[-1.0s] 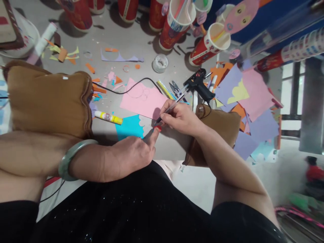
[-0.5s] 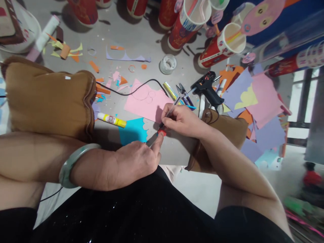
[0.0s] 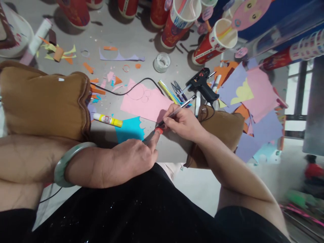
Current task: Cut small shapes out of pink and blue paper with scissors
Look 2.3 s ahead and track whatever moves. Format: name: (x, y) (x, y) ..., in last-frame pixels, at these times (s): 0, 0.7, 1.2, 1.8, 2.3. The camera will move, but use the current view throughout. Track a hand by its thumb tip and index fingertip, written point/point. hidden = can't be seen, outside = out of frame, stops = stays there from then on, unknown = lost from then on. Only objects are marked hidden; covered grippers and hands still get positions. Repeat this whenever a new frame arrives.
black and clear pen: (176, 111) (187, 125) (187, 139) (197, 150) (167, 137)
left hand: (143, 150)/(145, 150) (137, 148)/(144, 147) (137, 146)/(145, 145) (139, 147)/(147, 146) (140, 163)/(143, 159)
right hand: (164, 119)/(166, 120) (171, 125)/(173, 129) (172, 132)/(172, 136) (181, 139)/(178, 134) (157, 133)/(154, 129)

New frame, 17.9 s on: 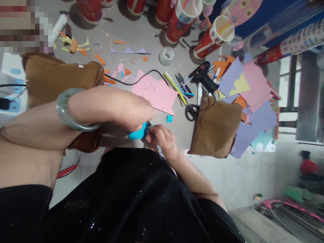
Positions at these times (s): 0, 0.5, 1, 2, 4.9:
black and clear pen: (156, 142) (161, 140) (160, 118) (233, 127) (179, 62)
small red cap: hidden hidden (147, 118) (211, 117) (184, 58)
blue paper sheet: (138, 132) (139, 132) (139, 129) (139, 129) (152, 106)
left hand: (144, 121)/(139, 126) (144, 122)/(137, 126) (141, 114)/(139, 119) (141, 118)/(144, 116) (153, 103)/(154, 100)
right hand: (148, 132)/(147, 130) (151, 131)/(150, 127) (145, 119)/(149, 112) (207, 117)/(220, 113) (259, 72)/(264, 71)

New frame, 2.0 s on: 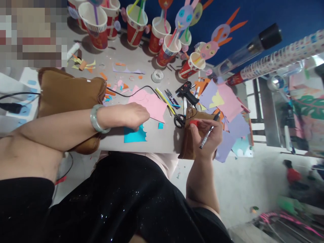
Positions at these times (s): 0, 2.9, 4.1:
black and clear pen: (210, 132) (167, 81) (167, 81)
small red cap: (194, 124) (171, 78) (171, 78)
blue paper sheet: (135, 134) (146, 115) (154, 96)
black-handled scissors: (178, 119) (178, 119) (185, 133)
left hand: (137, 124)/(139, 123) (147, 111)/(147, 109) (152, 94)/(152, 91)
right hand: (190, 124)/(200, 121) (225, 91)/(229, 91) (196, 139)/(200, 141)

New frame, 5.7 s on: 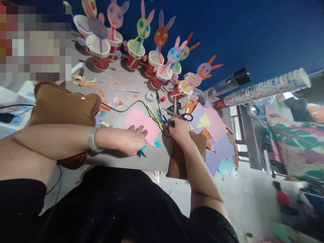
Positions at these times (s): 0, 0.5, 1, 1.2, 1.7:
blue paper sheet: hidden (143, 149) (145, 147) (148, 145) (161, 129)
black-handled scissors: (179, 116) (186, 118) (177, 126) (180, 118) (174, 113)
right hand: (168, 124)/(168, 123) (177, 125)/(175, 126) (165, 134)/(166, 134) (165, 121)/(171, 125) (176, 115)/(175, 125)

